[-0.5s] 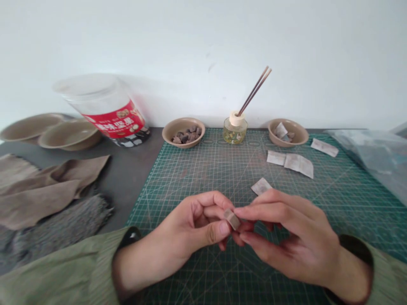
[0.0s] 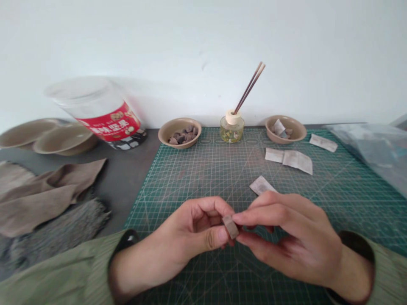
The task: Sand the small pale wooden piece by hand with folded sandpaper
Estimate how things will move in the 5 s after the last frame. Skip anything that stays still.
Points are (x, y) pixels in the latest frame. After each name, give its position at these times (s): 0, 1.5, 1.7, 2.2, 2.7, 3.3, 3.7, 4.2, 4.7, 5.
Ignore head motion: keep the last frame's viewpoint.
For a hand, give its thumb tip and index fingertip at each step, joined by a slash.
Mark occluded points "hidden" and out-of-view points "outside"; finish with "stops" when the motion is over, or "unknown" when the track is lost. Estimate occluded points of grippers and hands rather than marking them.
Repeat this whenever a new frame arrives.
small pale wooden piece: (230, 226) (230, 215) (229, 216) (229, 215) (228, 216) (230, 217) (228, 217) (229, 218) (230, 217) (229, 214)
folded grey sandpaper: (263, 187) (242, 217) (241, 218) (239, 216) (239, 218) (242, 223) (241, 224) (244, 225) (246, 226) (241, 217)
left hand: (236, 233)/(230, 236) (229, 218)/(228, 222) (228, 218)/(227, 222) (225, 220)/(226, 226) stops
right hand: (234, 230)/(236, 226) (231, 212)/(248, 221) (232, 213)/(247, 221) (231, 210)/(245, 219) (232, 210)/(249, 221) (231, 213)/(251, 222) (230, 216)/(249, 224) (231, 215)/(250, 223) (233, 220)/(252, 225) (231, 213)/(249, 219)

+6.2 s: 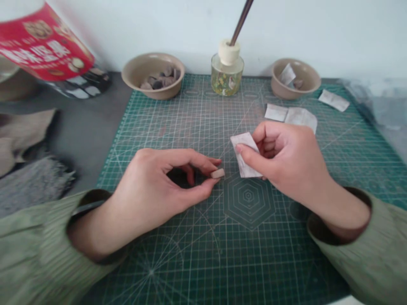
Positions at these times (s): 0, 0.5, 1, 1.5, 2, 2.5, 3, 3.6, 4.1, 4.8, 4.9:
small pale wooden piece: (218, 174) (220, 175) (221, 176) (218, 163) (222, 178) (223, 181) (222, 181) (221, 180) (219, 181) (222, 179) (222, 178)
folded grey sandpaper: (247, 155) (248, 152) (251, 152) (256, 155) (241, 171) (235, 178) (233, 182) (231, 178) (232, 182) (235, 180) (235, 178)
right hand: (231, 150)/(257, 158) (236, 146)/(251, 152) (237, 144)/(253, 152) (220, 156)/(251, 158) (225, 174)/(246, 177) (225, 175)/(247, 182) (223, 178)/(245, 186) (222, 176)/(243, 184) (222, 177)/(242, 185) (226, 175)/(246, 183) (226, 173)/(246, 181)

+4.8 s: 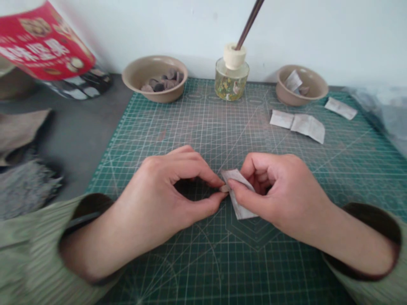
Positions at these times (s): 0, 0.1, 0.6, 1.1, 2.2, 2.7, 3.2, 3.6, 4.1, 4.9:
small pale wooden piece: (225, 189) (224, 187) (222, 187) (222, 188) (222, 187) (225, 186) (225, 185) (220, 186) (213, 188) (254, 276)
folded grey sandpaper: (241, 193) (240, 191) (237, 191) (239, 194) (242, 195) (242, 194) (250, 175) (246, 154) stops
left hand: (220, 188)/(221, 194) (221, 188)/(220, 194) (217, 188)/(218, 193) (216, 189)/(216, 194) (216, 189)/(216, 194) (217, 189)/(216, 194) (221, 189)/(221, 190) (207, 173)/(230, 175) (223, 190)/(215, 201) unknown
right hand: (230, 185)/(252, 196) (230, 183)/(252, 193) (228, 185)/(248, 195) (226, 184)/(247, 195) (228, 189)/(251, 197) (226, 186)/(249, 195) (238, 169)/(257, 180) (266, 134)/(255, 126) (347, 229)/(329, 225) unknown

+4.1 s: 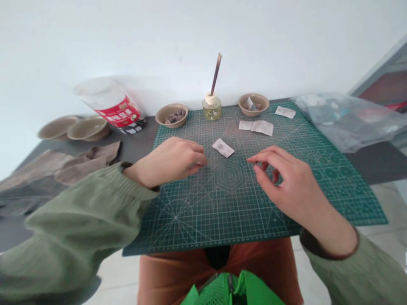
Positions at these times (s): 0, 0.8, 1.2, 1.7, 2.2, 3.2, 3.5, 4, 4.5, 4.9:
small pale wooden piece: (203, 164) (208, 172) (209, 161) (212, 166) (208, 162) stops
folded grey sandpaper: (223, 148) (223, 148) (223, 148) (224, 149) (211, 154) (212, 159) stops
left hand: (209, 165)/(205, 171) (218, 178)/(209, 174) (210, 166)/(208, 161) (210, 169)/(212, 168) (206, 165)/(207, 165) stops
right hand: (259, 168)/(251, 167) (236, 178)/(202, 160) (233, 138)/(226, 137) (221, 154)/(227, 149) (210, 160)/(215, 156) (210, 160)/(217, 162) stops

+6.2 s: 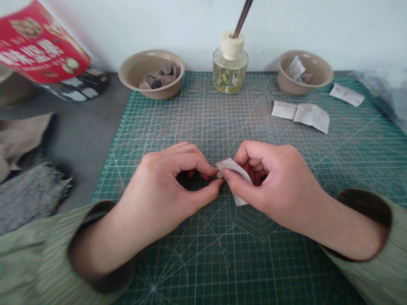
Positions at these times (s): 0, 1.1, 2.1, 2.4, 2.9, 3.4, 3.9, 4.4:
left hand: (214, 178)/(211, 188) (213, 177)/(211, 189) (213, 178)/(211, 189) (213, 178)/(210, 190) (214, 180)/(212, 189) (213, 184)/(209, 192) (213, 181)/(208, 194) (217, 181)/(222, 187)

